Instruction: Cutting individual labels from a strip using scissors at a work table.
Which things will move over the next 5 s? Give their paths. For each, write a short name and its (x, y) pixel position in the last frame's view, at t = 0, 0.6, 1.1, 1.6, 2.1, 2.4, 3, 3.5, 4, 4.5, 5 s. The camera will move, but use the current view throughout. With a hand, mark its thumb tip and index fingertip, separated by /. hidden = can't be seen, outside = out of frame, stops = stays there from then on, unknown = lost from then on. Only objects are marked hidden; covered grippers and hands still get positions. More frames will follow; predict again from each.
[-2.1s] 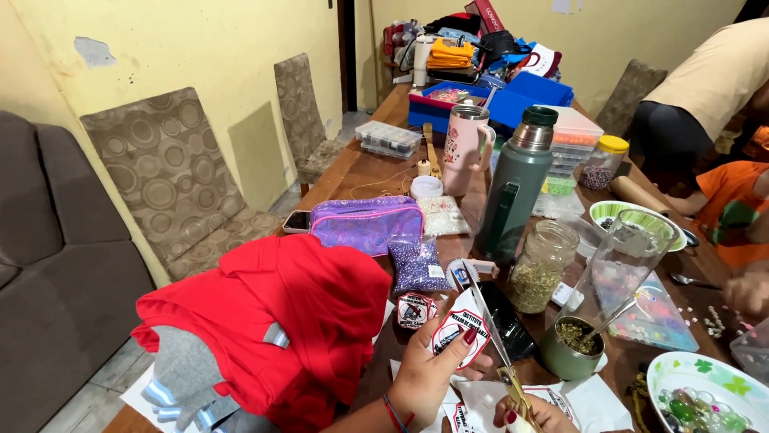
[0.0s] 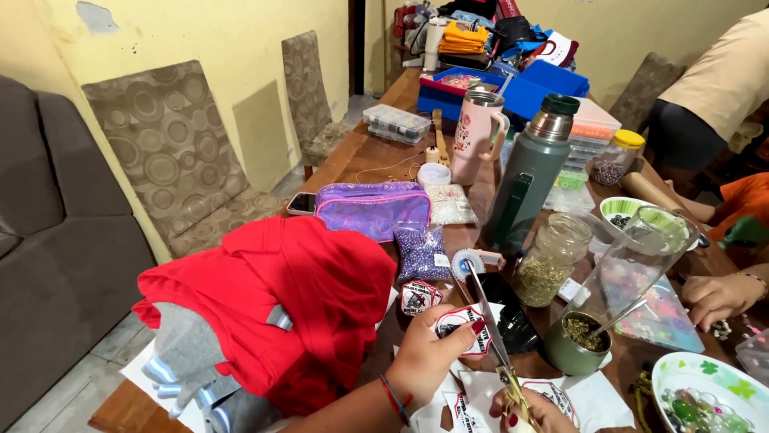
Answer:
white label with red border and black logo: (463, 332) (461, 332) (462, 332) (460, 330) (464, 335) (465, 336) (463, 334) (452, 328) (461, 343) (458, 341) (466, 348)
left hand: (475, 325)/(472, 318) (475, 328)/(475, 329) (474, 328)/(475, 327) (470, 325)/(470, 322) (475, 328)/(475, 328) (476, 331)/(476, 330) (476, 328)/(480, 324) (465, 328)/(466, 322) (468, 341)/(470, 339) (467, 338)/(473, 340) (478, 341)/(481, 336)
right hand: (507, 421)/(494, 400) (510, 419)/(494, 402) (508, 415)/(495, 403) (509, 419)/(500, 413) (522, 407)/(497, 405) (517, 413)/(499, 406) (510, 420)/(501, 404) (528, 412)/(505, 412) (532, 408)/(504, 416) (522, 409)/(502, 414) (505, 419)/(496, 408)

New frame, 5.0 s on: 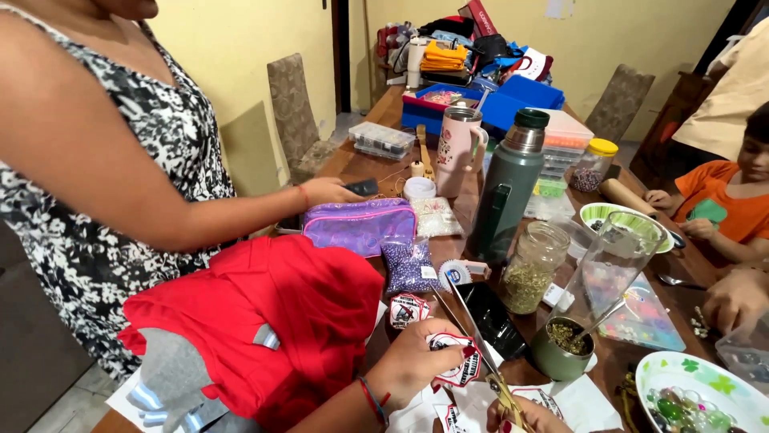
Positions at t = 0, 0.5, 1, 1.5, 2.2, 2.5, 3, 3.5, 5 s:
gold-handled metal scissors: (494, 375) (491, 371) (490, 372) (494, 370) (543, 363) (497, 369) (490, 373) (494, 371) (497, 373)
white label with red border and black logo: (453, 358) (452, 357) (454, 358) (449, 352) (486, 404) (453, 359) stops
left hand: (465, 352)/(468, 347) (464, 349)/(465, 347) (470, 346)/(468, 349) (461, 350)/(462, 341) (492, 382)/(493, 385) (453, 343)/(453, 345) (459, 339)/(462, 347) (460, 343)/(465, 347) (461, 335)/(459, 341)
right hand: (497, 430)/(488, 419) (505, 429)/(489, 423) (495, 421)/(487, 421) (501, 424)/(493, 420) (506, 410)/(509, 392) (499, 418)/(489, 388) (513, 413)/(486, 407) (499, 413)/(490, 413) (532, 410)/(502, 417)

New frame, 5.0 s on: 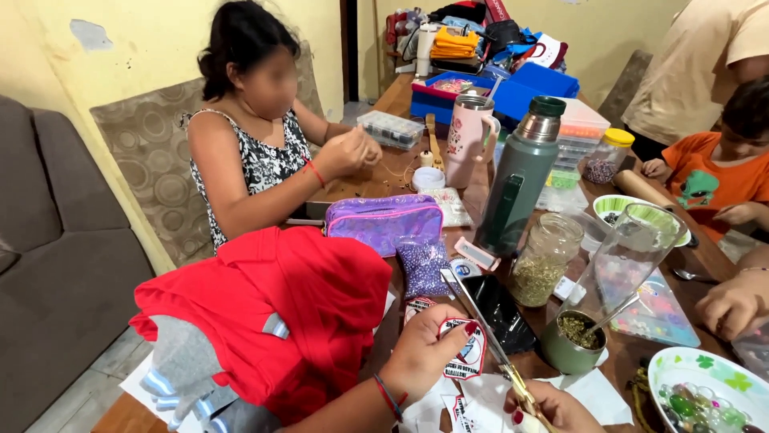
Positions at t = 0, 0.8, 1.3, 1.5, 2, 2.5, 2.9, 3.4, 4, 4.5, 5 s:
gold-handled metal scissors: (505, 364) (505, 364) (505, 365) (505, 366) (503, 369) (502, 368) (516, 359) (550, 351) (584, 341) (570, 341) (562, 341)
white label with red border and black logo: (461, 349) (462, 350) (453, 344) (450, 342) (459, 353) (455, 353) (463, 357) (497, 400) (521, 404) (523, 413) (516, 403)
left hand: (469, 327)/(468, 332) (474, 330)/(470, 339) (467, 330)/(465, 334) (461, 326)/(452, 339) (470, 341)/(473, 345) (465, 336)/(473, 340) (474, 337)/(458, 353) (496, 379)/(503, 375) (515, 427)/(515, 420) (512, 427)/(510, 431) (500, 409)/(518, 395)
right hand: (540, 402)/(509, 407) (516, 412)/(514, 413) (518, 415)/(515, 417) (518, 411)/(514, 415) (549, 398)/(504, 407) (514, 413)/(510, 413) (524, 404)/(515, 402) (520, 399)/(528, 374) (537, 383)/(544, 358) (534, 386)/(539, 362) (534, 387)/(537, 360)

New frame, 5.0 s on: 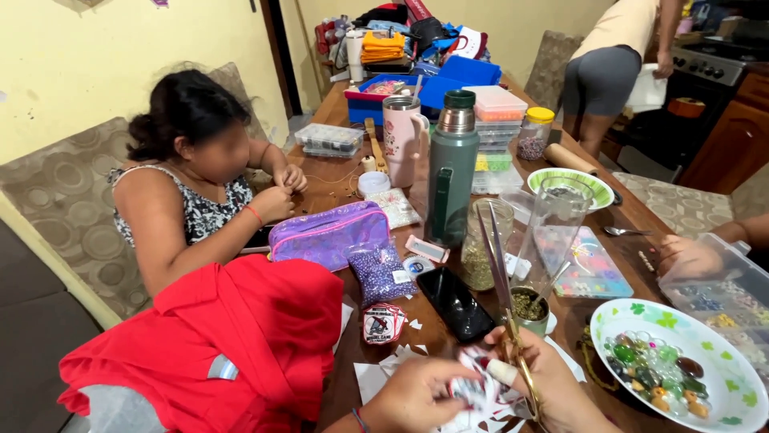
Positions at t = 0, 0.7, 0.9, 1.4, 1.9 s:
gold-handled metal scissors: (508, 316) (465, 352) (468, 349) (473, 349) hidden
white label with red border and black logo: (475, 385) (368, 267) (371, 269) (372, 270) (382, 275)
left hand: (459, 395)/(474, 377) (369, 298)/(368, 273) (373, 300)/(371, 274) (379, 299)/(368, 270) (387, 303)/(377, 276)
right hand: (489, 366)/(490, 339) (480, 395)/(470, 404) (482, 398)/(478, 402) (497, 386)/(501, 395) unknown

